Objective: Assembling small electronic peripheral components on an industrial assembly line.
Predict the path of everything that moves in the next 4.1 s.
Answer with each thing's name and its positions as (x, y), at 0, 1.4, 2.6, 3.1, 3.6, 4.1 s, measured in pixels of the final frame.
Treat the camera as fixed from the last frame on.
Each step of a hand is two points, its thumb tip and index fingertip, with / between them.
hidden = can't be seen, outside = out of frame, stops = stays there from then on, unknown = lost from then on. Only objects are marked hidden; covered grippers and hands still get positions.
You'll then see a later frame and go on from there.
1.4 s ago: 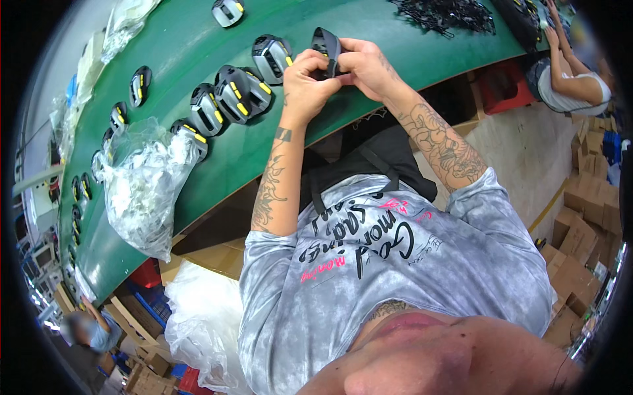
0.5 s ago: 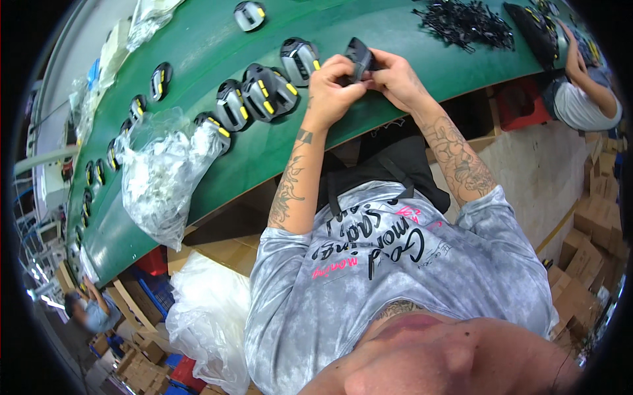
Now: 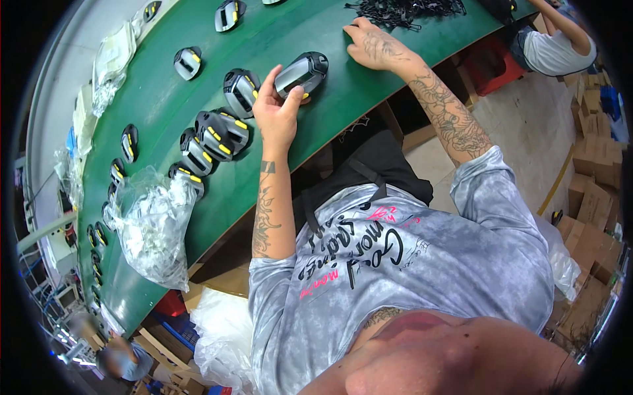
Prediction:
grey and black mouse shell: (302, 76) (303, 43) (314, 52) (324, 56) (308, 59) hidden
left hand: (296, 85)/(281, 66) (309, 64)/(298, 43) (306, 62)/(306, 49) (318, 66)/(314, 46) (315, 85)/(290, 61) (147, 89)/(129, 115)
right hand: (357, 42)/(343, 27) (322, 38)/(327, 40) (327, 53)/(324, 31) (338, 39)/(333, 33) (339, 55)/(326, 34) (374, 49)/(373, 44)

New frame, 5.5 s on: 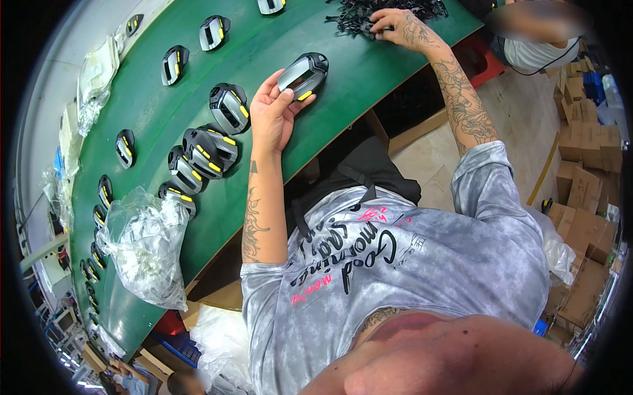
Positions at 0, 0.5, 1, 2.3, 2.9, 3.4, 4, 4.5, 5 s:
grey and black mouse shell: (303, 76) (305, 80) (303, 83) (312, 96) (129, 130) (127, 135) (123, 151) stops
grey and black mouse shell: (174, 65) (174, 65) (174, 65) (174, 65) (174, 65) (141, 62) (295, 81) stops
small black plastic insert: (379, 29) (324, 56) (310, 79) hidden hidden hidden hidden hidden hidden
small black plastic insert: hidden hidden hidden hidden hidden (378, 39) (329, 67) (310, 73) (315, 69)
left hand: (290, 88)/(285, 69) (300, 91)/(290, 70) (303, 94)/(295, 70) (329, 110)/(307, 78) (136, 119)/(122, 139) (149, 75)/(125, 80) (293, 99)/(278, 77) (289, 93)/(281, 77) (291, 93)/(287, 78)
right hand: (382, 35)/(369, 27) (337, 55)/(319, 46) (317, 73)/(309, 62) (324, 71)/(323, 52) (327, 79)/(329, 79) (378, 43)/(384, 28) (335, 63)/(329, 61) (305, 79)/(316, 73) (301, 87)/(313, 55)

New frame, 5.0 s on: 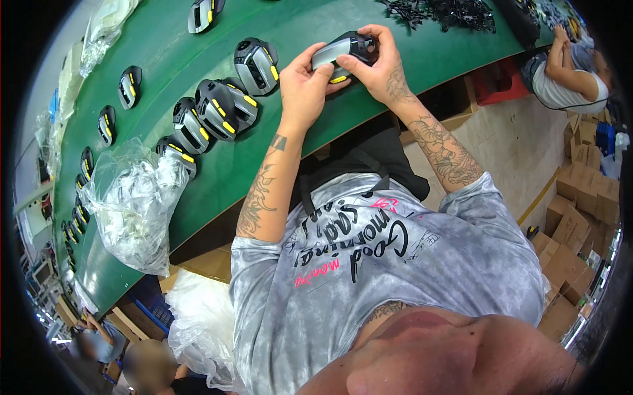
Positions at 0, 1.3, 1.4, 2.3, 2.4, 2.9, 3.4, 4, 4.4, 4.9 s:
grey and black mouse shell: (342, 55) (146, 76) stops
grey and black mouse shell: (205, 14) (191, 16) (174, 14) (346, 58) (344, 55) (339, 54) (340, 52) (344, 54) (356, 67) (179, 32)
small black plastic insert: hidden hidden hidden (402, 8) (390, 21) (351, 49) (355, 39) hidden hidden hidden
left hand: (329, 63)/(326, 46) (198, 22)/(169, 39) (182, 22)/(155, 37) (329, 66)/(323, 40) (329, 67)/(323, 42) (333, 70)/(325, 42) (326, 61)/(320, 42) (338, 71)/(326, 39) (348, 88)/(336, 46) (191, 23)/(160, 38)
right hand: (341, 60)/(360, 31) (370, 56)/(372, 56) (365, 56)/(365, 53) outside (399, 14)/(385, 12) (359, 40)/(363, 37) (341, 54)/(357, 26) (360, 54)/(365, 26) (351, 46)/(355, 32) (413, 48)/(418, 42)

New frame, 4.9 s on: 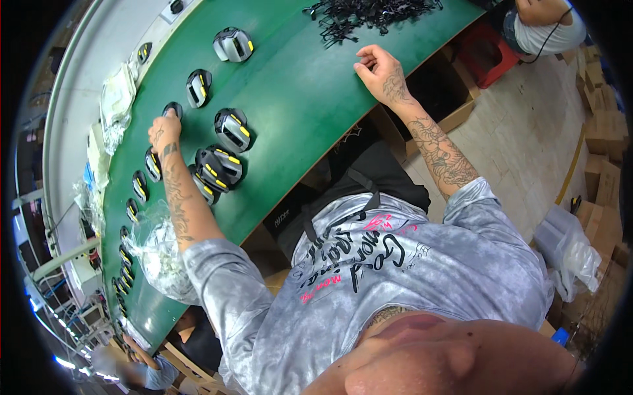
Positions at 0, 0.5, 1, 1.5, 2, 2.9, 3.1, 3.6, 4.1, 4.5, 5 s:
grey and black mouse shell: (172, 114) (144, 165) stops
grey and black mouse shell: (199, 88) (225, 64) (292, 104) (297, 106) (288, 106) (279, 108) (279, 109) (289, 113) (162, 110) (152, 147) (152, 147)
grey and black mouse shell: (238, 45) (238, 45) (238, 45) (238, 45) (238, 45) (238, 45) (238, 45) (238, 45) (238, 45) (207, 60) (307, 88)
small black plastic insert: hidden hidden hidden (323, 19) (317, 41) (298, 90) (301, 89) hidden hidden hidden hidden
left hand: (179, 104)/(160, 120) (234, 88)/(214, 81) (282, 116)/(272, 94) (282, 115)/(278, 92) (282, 117)/(275, 96) (280, 113)/(277, 96) (280, 111)/(279, 96) (308, 131)/(278, 95) (174, 106)/(154, 122) (220, 68)/(194, 78) (295, 104)/(283, 88)
right hand: (358, 64)/(361, 55) (349, 34)/(348, 24) (339, 25)/(339, 15) (324, 12)/(321, 2) (320, 31)/(311, 22) (288, 111)/(293, 76) (288, 109)/(293, 77) (297, 99)/(299, 87) (350, 52)/(350, 49) (349, 60)/(348, 57) (312, 26)/(319, 14)

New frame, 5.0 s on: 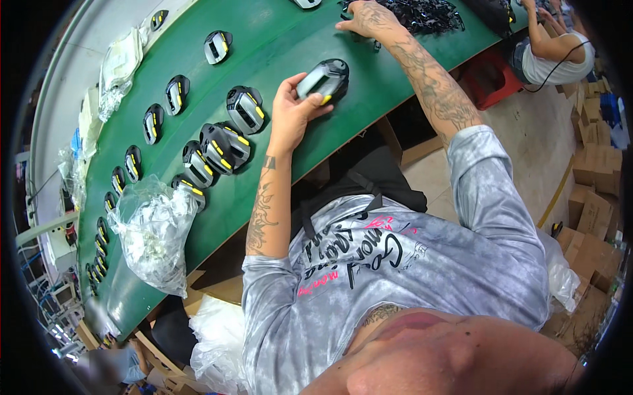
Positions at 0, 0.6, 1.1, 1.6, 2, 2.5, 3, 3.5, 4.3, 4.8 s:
grey and black mouse shell: (323, 83) (305, 83) (300, 87) (303, 89) (303, 90) (220, 99) (160, 114) stops
grey and black mouse shell: (218, 46) (218, 46) (218, 46) (218, 46) (218, 46) (205, 59) (267, 45) (319, 87) (312, 86) (313, 85)
small black plastic insert: (345, 17) (329, 75) (333, 70) hidden hidden hidden hidden hidden hidden hidden
small black plastic insert: hidden hidden hidden hidden hidden hidden hidden (342, 19) (325, 75) (327, 73)
left hand: (320, 93)/(308, 76) (320, 97)/(311, 74) (312, 92)/(306, 76) (313, 94)/(308, 76) (319, 105)/(294, 80) (205, 49)/(177, 62) (284, 67)/(256, 51) (322, 102)/(304, 73) (315, 99)/(304, 72) (305, 89)/(300, 73)
right hand: (345, 23)/(354, 13) (334, 76)/(336, 76) (322, 86)/(335, 58) (334, 91)/(331, 63) (349, 69)/(342, 58) (333, 87)/(336, 87) (344, 69)/(343, 67) (343, 22)/(343, 14) (313, 84)/(321, 64) (313, 93)/(322, 61)

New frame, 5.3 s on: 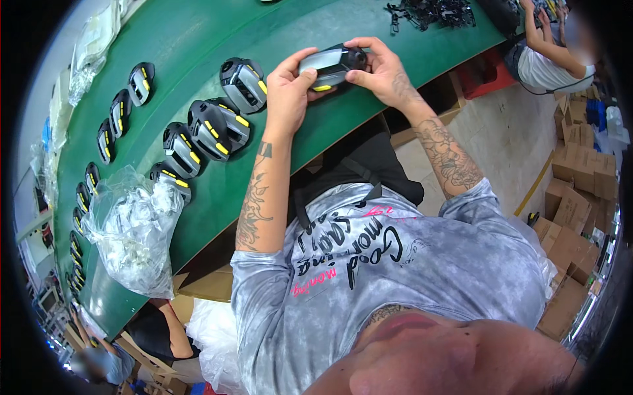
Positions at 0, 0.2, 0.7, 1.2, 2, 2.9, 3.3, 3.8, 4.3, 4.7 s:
grey and black mouse shell: (331, 67) (342, 71) (255, 28) (182, 44) stops
grey and black mouse shell: outside outside outside outside (333, 58) (336, 56) (342, 59) (345, 67) (316, 53) hidden
small black plastic insert: hidden hidden (402, 19) (389, 16) (379, 37) (357, 49) (356, 48) hidden hidden hidden
left hand: (320, 71)/(315, 50) (335, 94)/(322, 53) (262, 37)/(225, 28) outside/(219, 0) (333, 73)/(318, 45) (334, 69)/(322, 46) (335, 70)/(330, 49) (350, 89)/(332, 50) (325, 65)/(290, 47) outside/(175, 10)
right hand: (347, 74)/(343, 45) (344, 63)/(343, 44) (394, 29)/(395, 17) (374, 23)/(384, 19) (380, 33)/(370, 32) (342, 56)/(354, 45) (339, 63)/(353, 29) (349, 51)/(353, 31) (398, 42)/(394, 36) (373, 57)/(376, 57)

